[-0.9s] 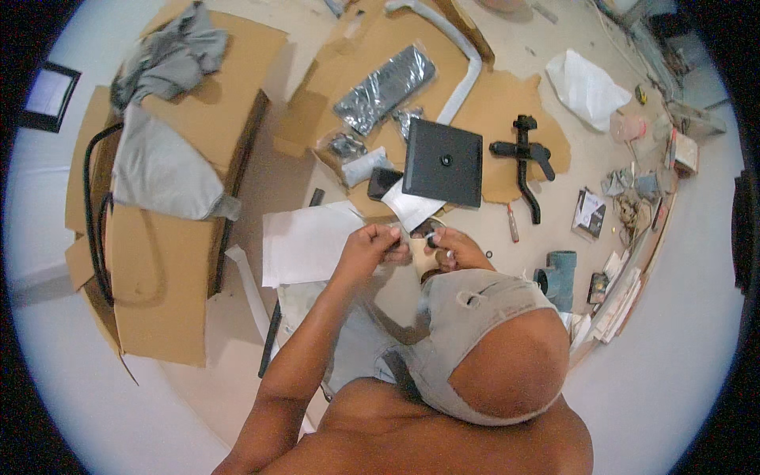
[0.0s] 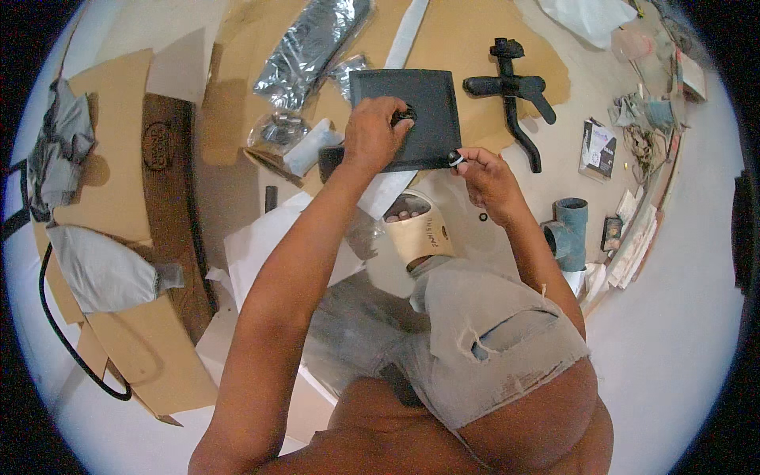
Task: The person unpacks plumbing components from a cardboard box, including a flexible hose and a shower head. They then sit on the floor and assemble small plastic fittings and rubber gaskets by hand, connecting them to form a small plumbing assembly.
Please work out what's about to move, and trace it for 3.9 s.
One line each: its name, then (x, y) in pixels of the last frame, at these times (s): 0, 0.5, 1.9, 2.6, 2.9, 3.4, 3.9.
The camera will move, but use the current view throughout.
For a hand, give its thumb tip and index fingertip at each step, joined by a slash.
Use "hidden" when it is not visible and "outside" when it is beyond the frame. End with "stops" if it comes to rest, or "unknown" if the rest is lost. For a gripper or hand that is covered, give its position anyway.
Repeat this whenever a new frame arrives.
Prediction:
black threaded collar nut: (404, 114) (407, 113) (360, 179) (360, 162) (364, 162) (377, 162) (372, 193)
black ball joint fitting with white ring: (456, 159) (451, 145) (420, 111) (407, 134) (405, 139) (410, 154) (392, 201)
left hand: (407, 124)/(400, 105) (409, 125)/(407, 104) (369, 191)/(355, 170) (336, 164)/(365, 152) (336, 161)/(370, 152) (385, 176)/(374, 170) (388, 201)/(371, 201)
right hand: (459, 166)/(456, 156) (457, 154)/(454, 143) (427, 119)/(419, 106) (414, 135)/(410, 125) (415, 140)/(408, 130) (420, 162)/(414, 148) (398, 216)/(398, 194)

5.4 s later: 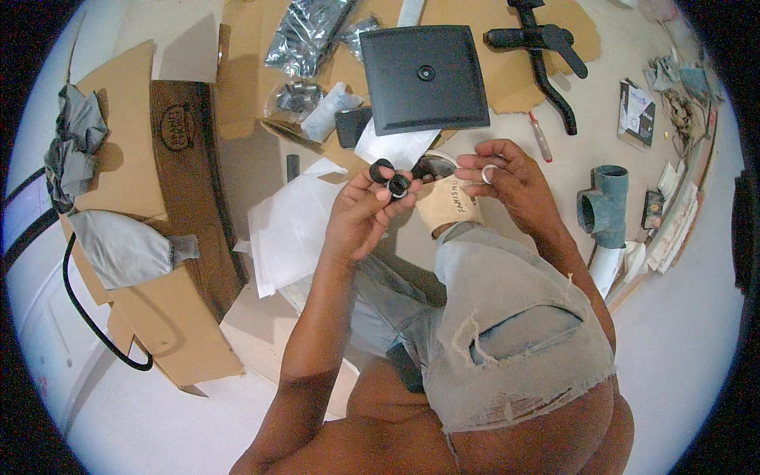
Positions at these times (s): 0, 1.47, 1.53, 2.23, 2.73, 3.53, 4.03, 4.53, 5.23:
black threaded collar nut: (381, 171) (429, 195) (431, 196) (432, 71) (431, 71) (428, 171) (398, 203) (392, 246) (352, 386)
black ball joint fitting with white ring: (399, 186) (416, 210) (417, 212) (414, 202) (413, 197) (397, 179) (366, 222) (313, 267) (319, 312)
small white round gasket: (489, 173) (449, 180) (450, 181) hidden hidden (452, 163) (450, 185) (478, 246) hidden
left hand: (384, 190)/(390, 174) (427, 219)/(424, 198) (427, 220)/(425, 199) (416, 210)/(408, 185) (417, 204)/(408, 182) (402, 196)/(395, 169) (381, 246)/(358, 208) (312, 298)/(295, 237) (295, 335)/(284, 279)
right hand: (490, 167)/(479, 154) (432, 207)/(426, 182) (435, 208)/(427, 183) (434, 79)/(425, 62) (433, 80)/(427, 59) (436, 183)/(424, 159) (410, 238)/(392, 187) (409, 284)/(370, 204) (348, 395)/(286, 349)

